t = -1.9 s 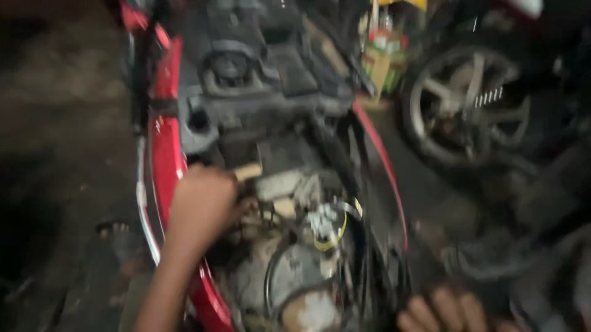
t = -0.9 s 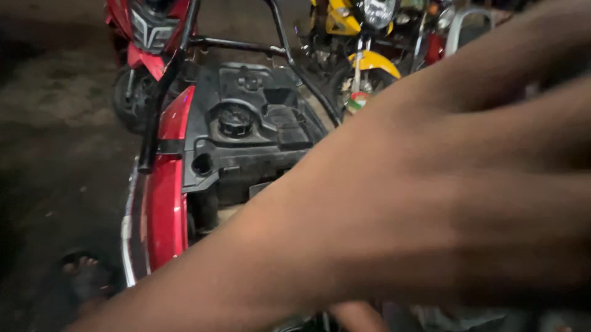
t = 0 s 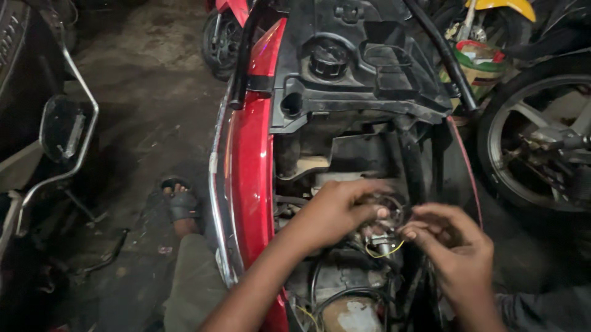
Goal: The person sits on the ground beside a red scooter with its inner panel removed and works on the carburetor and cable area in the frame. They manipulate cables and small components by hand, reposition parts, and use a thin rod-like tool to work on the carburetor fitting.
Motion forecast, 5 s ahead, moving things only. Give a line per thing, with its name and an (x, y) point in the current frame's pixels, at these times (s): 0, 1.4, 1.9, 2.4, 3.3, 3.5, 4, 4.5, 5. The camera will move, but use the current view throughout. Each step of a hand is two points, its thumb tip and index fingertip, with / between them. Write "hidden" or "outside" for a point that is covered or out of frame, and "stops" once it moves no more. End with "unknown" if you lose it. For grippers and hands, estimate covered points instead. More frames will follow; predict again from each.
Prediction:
roll of black electrical tape: (392, 209) hidden hidden hidden (394, 237) (395, 229) (403, 221) (404, 229) (403, 228)

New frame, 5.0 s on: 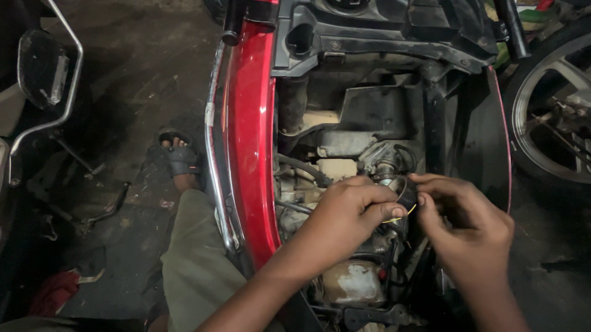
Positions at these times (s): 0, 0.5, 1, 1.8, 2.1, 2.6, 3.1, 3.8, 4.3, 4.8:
roll of black electrical tape: (404, 195) (408, 198) (408, 200) (401, 206) (389, 206) (390, 204) (381, 188) (372, 206) (356, 217) (356, 218)
black wiring cable: hidden hidden hidden hidden hidden hidden hidden (350, 208) (337, 219) (337, 220)
left hand: (403, 212)/(398, 204) (399, 213)/(401, 204) (400, 214)/(404, 210) (393, 212)/(388, 209) (382, 207)/(380, 211) (381, 211)/(377, 209) (379, 193)/(379, 200) (339, 230)/(333, 217) (343, 190)/(345, 201) (346, 213)/(346, 195)
right hand: (421, 196)/(424, 183) (421, 201)/(430, 193) (426, 208)/(419, 197) (415, 195)/(414, 194) (423, 187)/(422, 180) (404, 196)/(408, 185) (432, 178)/(428, 164) (371, 217)/(377, 203) (358, 229)/(358, 215) (357, 225)/(358, 211)

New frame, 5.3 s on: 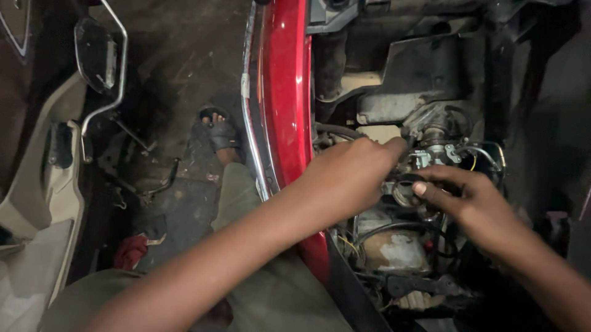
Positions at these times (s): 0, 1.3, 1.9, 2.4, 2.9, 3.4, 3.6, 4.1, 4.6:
roll of black electrical tape: (408, 190) (408, 178) (393, 159) (400, 142) (401, 146) (412, 145) (412, 144) (416, 141) (390, 159)
black wiring cable: (388, 188) hidden hidden hidden (386, 160) (405, 166) (405, 167) (406, 165) (400, 161)
left hand: (370, 177)/(389, 156) (383, 183)/(379, 174) (375, 182)/(379, 179) (371, 171)/(391, 146) (369, 153)/(375, 144) (392, 171)/(384, 153) (389, 167)/(382, 155) (400, 151)/(385, 154) (395, 140)/(380, 149)
right hand: (412, 185)/(416, 178) (383, 190)/(391, 176) (392, 171)/(372, 145) (405, 140)/(392, 128) (406, 154)/(403, 144) (427, 131)/(416, 117) (431, 127)/(419, 112) (438, 123)/(424, 116) (393, 174)/(386, 161)

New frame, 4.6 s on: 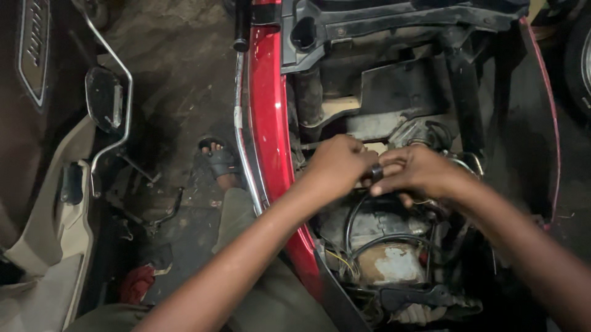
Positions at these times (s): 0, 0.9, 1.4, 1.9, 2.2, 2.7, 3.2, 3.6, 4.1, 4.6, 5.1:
roll of black electrical tape: (375, 172) (369, 151) (373, 144) (374, 159) hidden hidden hidden (359, 139) (363, 139) (364, 138) (343, 143)
black wiring cable: (382, 173) (375, 168) (372, 166) (360, 150) hidden hidden hidden hidden (378, 160) (363, 163) (367, 161)
left hand: (374, 155)/(363, 164) (360, 176)/(370, 158) (362, 173)/(358, 150) (364, 160)/(345, 141) (378, 155)/(380, 152) (377, 144)/(370, 153) (384, 158)/(368, 159) (372, 152)/(376, 153) (366, 158)/(378, 137) (354, 140)/(339, 122) (355, 154)/(339, 141)
right hand: (379, 187)/(372, 174) (373, 134)/(368, 129) (381, 141)/(377, 143) (386, 170)/(374, 159) (373, 167)/(373, 168) (349, 155)/(350, 156) (373, 149)/(370, 144) (374, 161)/(367, 158) (371, 135)/(365, 131) (375, 146)/(373, 127) (356, 163)/(367, 161)

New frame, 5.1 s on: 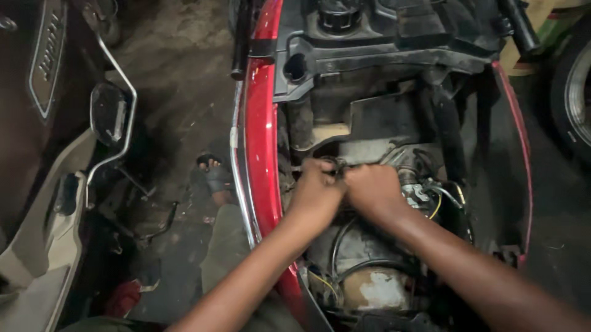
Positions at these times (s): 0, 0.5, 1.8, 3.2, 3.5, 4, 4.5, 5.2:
roll of black electrical tape: (332, 168) (343, 161) (342, 171) (351, 158) (347, 159) (350, 170) (358, 184) (351, 189)
black wiring cable: (354, 187) (358, 185) (353, 195) (352, 183) (355, 189) (359, 192) (359, 200) (362, 206)
left hand: (342, 180)/(328, 167) (339, 185)/(340, 152) (334, 173)/(340, 182) (339, 184)/(330, 164) (350, 189)/(347, 200) (346, 192)/(351, 201) (343, 186)/(350, 197) (343, 185)/(352, 197)
right hand: (344, 188)/(355, 187) (348, 160)/(342, 138) (341, 186)/(338, 173) (352, 157)/(346, 133) (351, 157)/(341, 138) (361, 167)/(351, 155) (364, 170)/(365, 186) (357, 197)/(355, 188)

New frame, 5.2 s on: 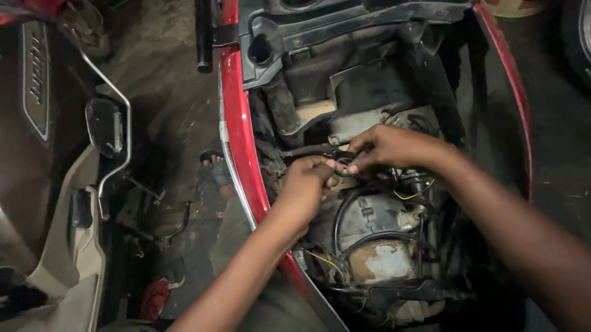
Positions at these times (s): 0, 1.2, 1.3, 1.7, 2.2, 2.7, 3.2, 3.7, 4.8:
roll of black electrical tape: (344, 163) (342, 156) (345, 159) (335, 148) (359, 124) (358, 147) (344, 148) (334, 148) (350, 126)
black wiring cable: (356, 180) (344, 178) (347, 179) (345, 174) (356, 155) (350, 163) (343, 172) hidden (349, 148)
left hand: (334, 161)/(344, 172) (349, 188)/(344, 195) (349, 192)/(344, 199) (349, 185)/(348, 190) (352, 164)/(359, 145) (337, 137)/(342, 143) (335, 140)/(339, 151) (336, 147)/(340, 156) (346, 156)/(331, 149)
right hand: (351, 171)/(349, 162) (348, 164)/(337, 151) (349, 167)/(338, 157) (339, 138)/(338, 145) (369, 113)/(371, 116) (373, 136)/(367, 147) (347, 161)/(342, 153) (342, 156)/(335, 154) (345, 127)/(345, 114)

